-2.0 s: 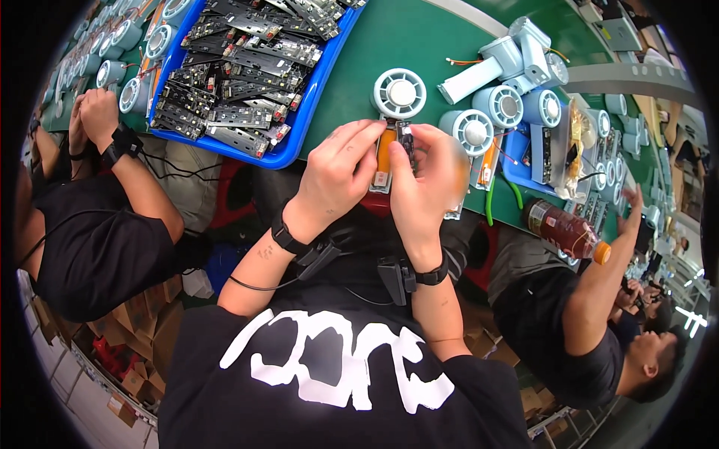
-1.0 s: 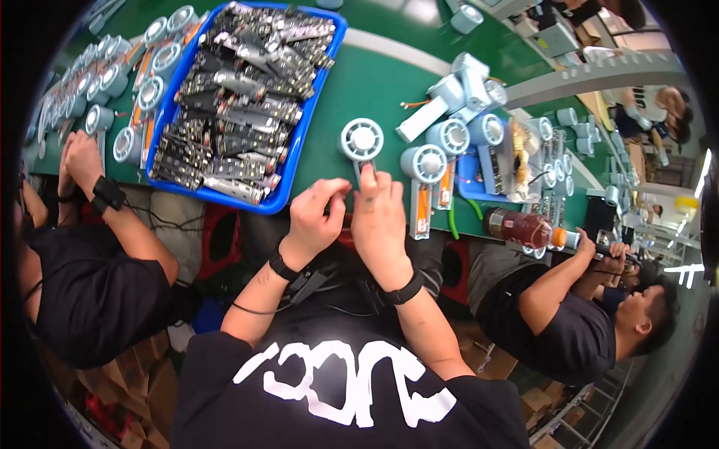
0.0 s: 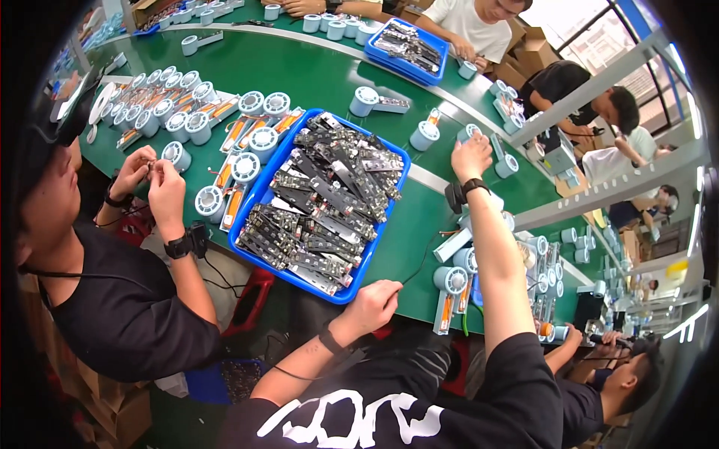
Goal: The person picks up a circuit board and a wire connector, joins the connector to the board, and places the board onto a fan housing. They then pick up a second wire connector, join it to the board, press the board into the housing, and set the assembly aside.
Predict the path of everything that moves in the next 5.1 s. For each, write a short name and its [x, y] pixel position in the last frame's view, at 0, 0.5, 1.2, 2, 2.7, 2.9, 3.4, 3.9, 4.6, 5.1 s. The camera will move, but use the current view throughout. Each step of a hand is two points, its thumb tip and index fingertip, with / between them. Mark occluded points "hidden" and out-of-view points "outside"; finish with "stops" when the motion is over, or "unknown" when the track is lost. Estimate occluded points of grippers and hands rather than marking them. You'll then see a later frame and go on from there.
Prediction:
light blue handheld fan housing: [469, 136] [524, 226] [524, 226] [524, 226] [524, 226] [524, 226] [524, 226] [524, 226] [524, 226] hidden
light blue fan housing with orange battery: [427, 130] [436, 119] [422, 276] [417, 266] stops
left hand: [395, 294]/[399, 286] [393, 295]/[398, 290] [383, 330]/[391, 327] [394, 277]/[396, 271] [401, 274]/[407, 268] [402, 275]/[407, 268] [397, 278]/[400, 271] [403, 289]/[410, 279] [395, 288]/[404, 278] [430, 301]/[444, 292]
right hand: [460, 138]/[482, 131] [433, 136]/[444, 120] [422, 257]/[403, 257] [406, 280]/[411, 269] [410, 284]/[410, 280] [408, 283]/[409, 279] [412, 284]/[415, 280] [408, 292]/[410, 282] [404, 288]/[410, 282] [395, 293]/[398, 290]

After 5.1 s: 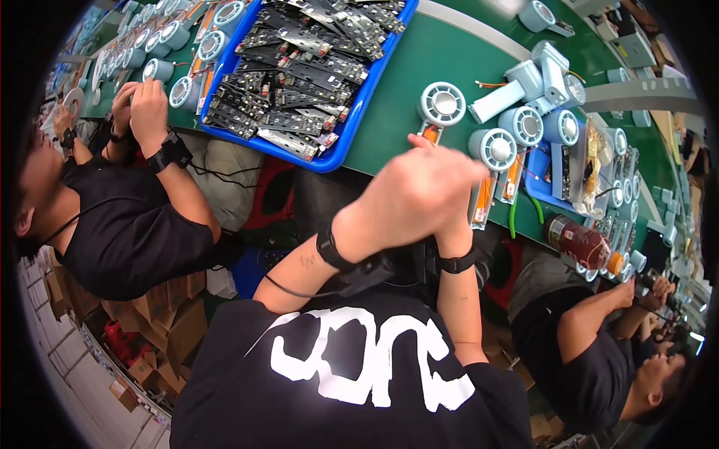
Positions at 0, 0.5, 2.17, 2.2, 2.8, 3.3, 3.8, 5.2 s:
black circuit board: hidden hidden [396, 148] [396, 146] [399, 144] [398, 144] [402, 149] [431, 189]
left hand: [450, 176]/[470, 162] [308, 129]/[306, 114] [401, 160]/[404, 132] [400, 159]/[404, 132] [402, 158]/[405, 128] [392, 146]/[408, 125] [400, 156]/[412, 132] [428, 130]/[431, 123]
right hand: [412, 165]/[414, 160] [433, 146]/[436, 144] [419, 144]/[424, 135] [419, 144]/[423, 134] [416, 143]/[418, 136] [414, 143]/[416, 136] [417, 147]/[421, 134] [421, 190]/[443, 149]

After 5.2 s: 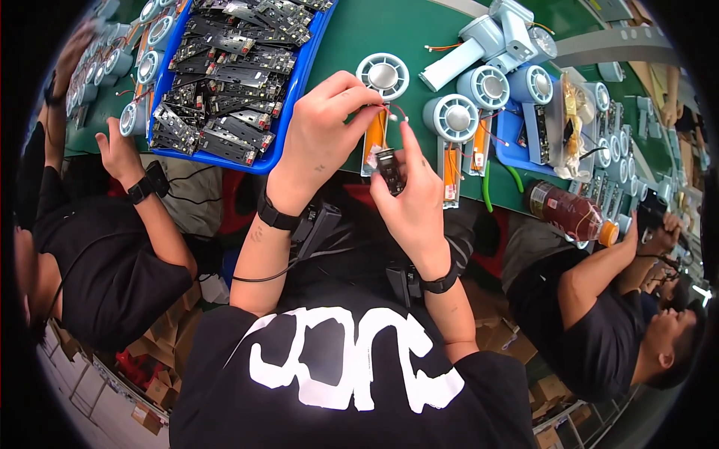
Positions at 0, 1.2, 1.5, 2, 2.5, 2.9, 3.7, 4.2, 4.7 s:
black circuit board: [390, 172] [407, 136] [408, 138] [402, 133] [404, 136] [405, 136] [397, 137] [400, 109] [413, 87]
left hand: [375, 109]/[377, 100] [379, 136]/[384, 126] [382, 135]/[382, 121] [385, 128]/[381, 121] [384, 125]/[383, 122] [385, 126]/[381, 124] [377, 130]/[391, 119] [372, 131]/[364, 117] [395, 124]/[389, 114]
right hand: [380, 174]/[397, 126] [402, 143]/[409, 123] [405, 145]/[409, 122] [398, 145]/[409, 120] [397, 147]/[410, 124] [398, 148]/[401, 125] [390, 150]/[396, 128] [397, 124]/[407, 92] [410, 97]/[412, 68]

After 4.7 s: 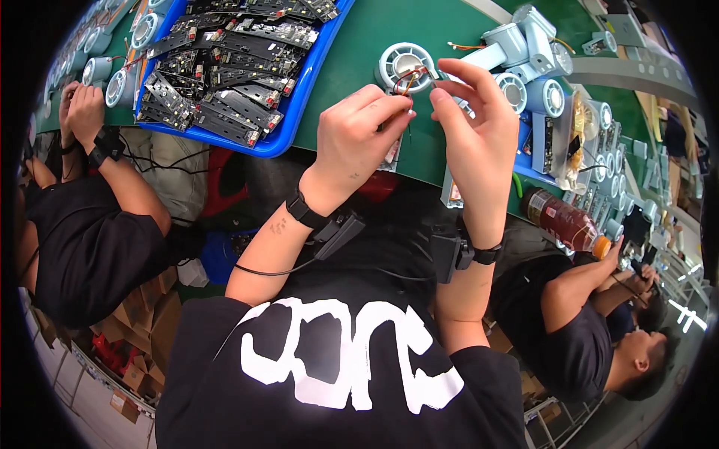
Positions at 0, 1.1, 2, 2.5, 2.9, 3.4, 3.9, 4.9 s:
black circuit board: [439, 83] [425, 134] [429, 132] [430, 131] [425, 131] [426, 135] [430, 127] [424, 127]
left hand: [409, 117]/[406, 106] [408, 113]/[416, 104] [403, 123]/[410, 115] [406, 121]/[413, 113] [410, 123]/[413, 106] [410, 134]/[412, 120] [413, 134]/[409, 119] [412, 138]/[400, 125]
right hand: [436, 93]/[440, 63] [429, 126]/[437, 100] [422, 147]/[434, 121] [423, 145]/[432, 120] [425, 147]/[429, 119] [432, 144]/[427, 119] [440, 134]/[426, 115] [436, 133]/[425, 118]

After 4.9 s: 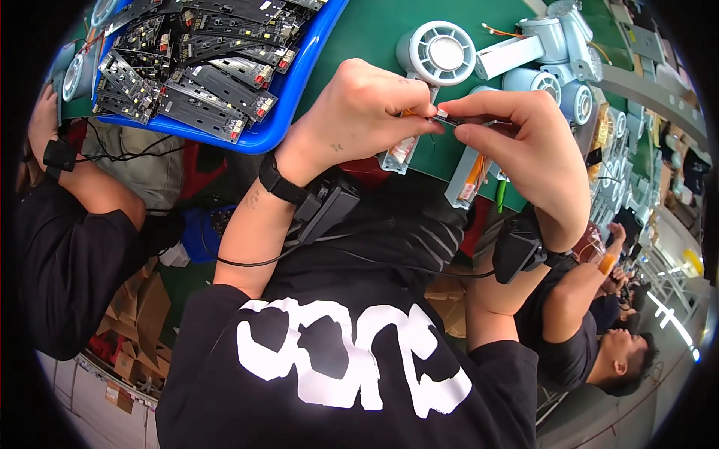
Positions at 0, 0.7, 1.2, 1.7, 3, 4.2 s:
black circuit board: [449, 121] [462, 103] [450, 101] [447, 103] [432, 95] [437, 101]
left hand: [430, 129]/[419, 114] [415, 100]/[414, 81] [408, 89]/[412, 78] [405, 87]/[417, 75] [409, 76]/[414, 62] [389, 98]/[422, 75]
right hand: [464, 130]/[451, 109] [467, 114]/[461, 89] [452, 111]/[454, 87] [448, 117]/[452, 94] [429, 106]/[436, 87] [430, 112]/[440, 93]

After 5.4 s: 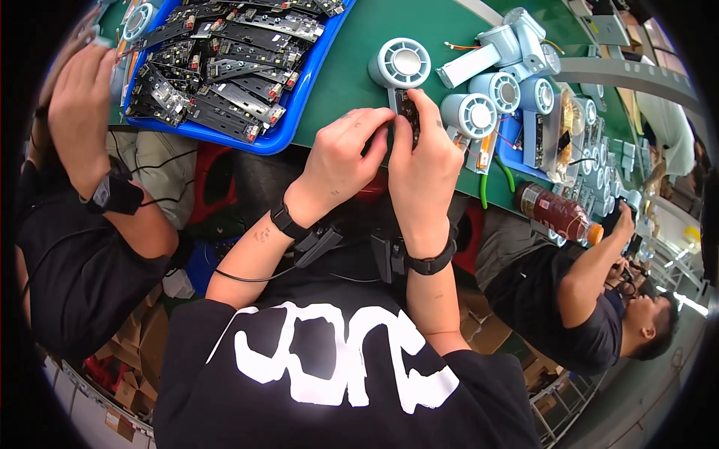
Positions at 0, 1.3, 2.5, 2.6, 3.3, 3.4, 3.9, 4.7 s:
black circuit board: [409, 117] [401, 119] [395, 124] [396, 124] [395, 125] [396, 125] [395, 126] [390, 127]
left hand: [382, 130]/[390, 113] [363, 129]/[373, 125] [371, 135]/[386, 108] [370, 134]/[387, 108] [370, 135]/[391, 111] [370, 136]/[392, 110] [375, 138]/[396, 112] [368, 137]/[388, 111]
right hand: [402, 118]/[410, 94] [401, 135]/[437, 96] [394, 163]/[407, 149] [395, 163]/[408, 149] [398, 158]/[410, 147] [401, 156]/[413, 145] [405, 157]/[410, 148] [385, 172]/[392, 144]

